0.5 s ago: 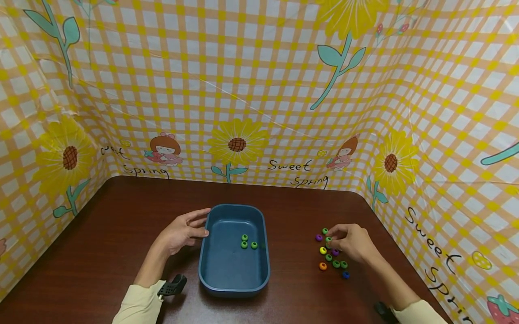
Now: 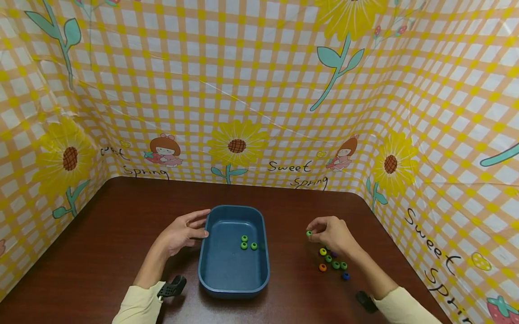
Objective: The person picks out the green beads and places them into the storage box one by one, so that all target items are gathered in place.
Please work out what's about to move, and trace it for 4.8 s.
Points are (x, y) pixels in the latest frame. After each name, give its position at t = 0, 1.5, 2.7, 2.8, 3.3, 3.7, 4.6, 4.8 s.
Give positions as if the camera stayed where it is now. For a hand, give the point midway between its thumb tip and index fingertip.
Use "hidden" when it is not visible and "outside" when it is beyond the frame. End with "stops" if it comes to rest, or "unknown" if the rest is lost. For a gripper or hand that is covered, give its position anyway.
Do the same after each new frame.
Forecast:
green bead: (309, 233) (258, 227) (244, 240) (244, 240) (245, 241) (245, 242) (245, 244) (255, 281)
right hand: (321, 233) (271, 227) (258, 238) (258, 238) (258, 241) stops

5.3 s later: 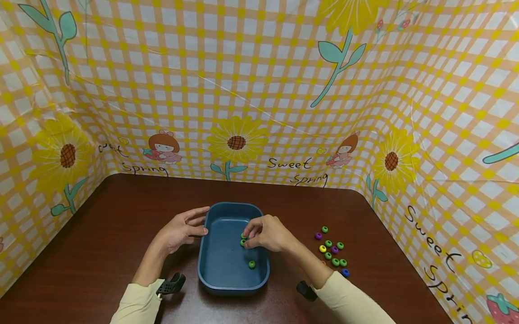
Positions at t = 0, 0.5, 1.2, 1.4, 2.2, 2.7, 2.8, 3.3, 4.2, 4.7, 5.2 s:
right hand: (259, 240) (259, 238) (260, 234) (261, 234) (286, 224) (319, 222) (325, 223) (348, 229) (356, 254) stops

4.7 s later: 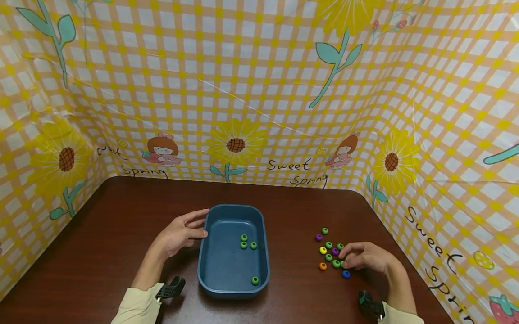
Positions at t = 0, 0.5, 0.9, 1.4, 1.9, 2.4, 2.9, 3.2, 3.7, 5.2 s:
green bead: (344, 264) (344, 264) (343, 263) (341, 256) (326, 239) (302, 233) (275, 232) (263, 230) (254, 232) (249, 247)
right hand: (354, 258) (354, 258) (354, 259) (352, 252) (338, 238) (314, 233) (289, 232) (276, 230) (267, 232) (263, 241)

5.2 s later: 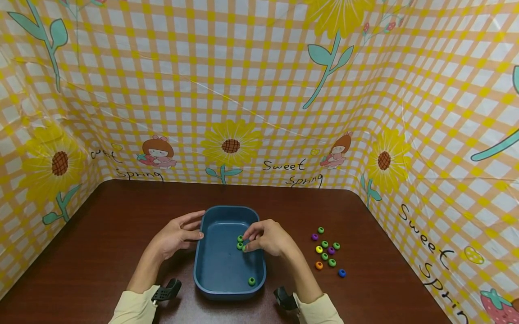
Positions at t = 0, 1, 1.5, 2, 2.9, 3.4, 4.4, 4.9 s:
green bead: (332, 263) (332, 263) (332, 263) (332, 263) (332, 262) (331, 260) (279, 229) (251, 235)
right hand: (260, 242) (286, 234) (308, 236) (332, 246) (346, 259) (344, 258) (291, 228) (263, 235)

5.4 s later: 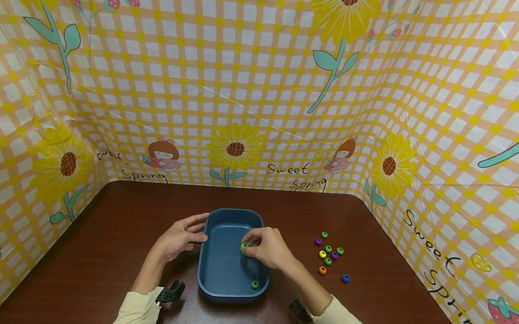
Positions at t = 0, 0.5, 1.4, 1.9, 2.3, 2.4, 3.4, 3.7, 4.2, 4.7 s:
green bead: (244, 246) (244, 248) (242, 260) stops
green bead: (328, 261) (328, 261) (328, 261) (328, 261) (328, 261) (328, 261) (328, 261) (328, 258) (312, 246) (296, 238)
right hand: (256, 245) (257, 247) (281, 240) (312, 241) (331, 247) (335, 250) (340, 261) (339, 257) (325, 245) (309, 237)

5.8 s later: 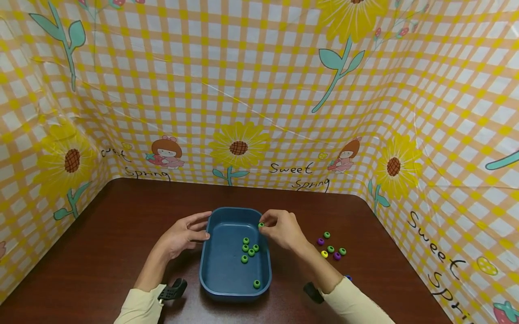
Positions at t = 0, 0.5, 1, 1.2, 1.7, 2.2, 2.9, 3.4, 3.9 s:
green bead: (261, 225) (258, 226) (257, 228) (257, 228) (252, 242) stops
right hand: (274, 225) (271, 226) (270, 227) (269, 227) (275, 224) (302, 225) (337, 234) (355, 244) (355, 249)

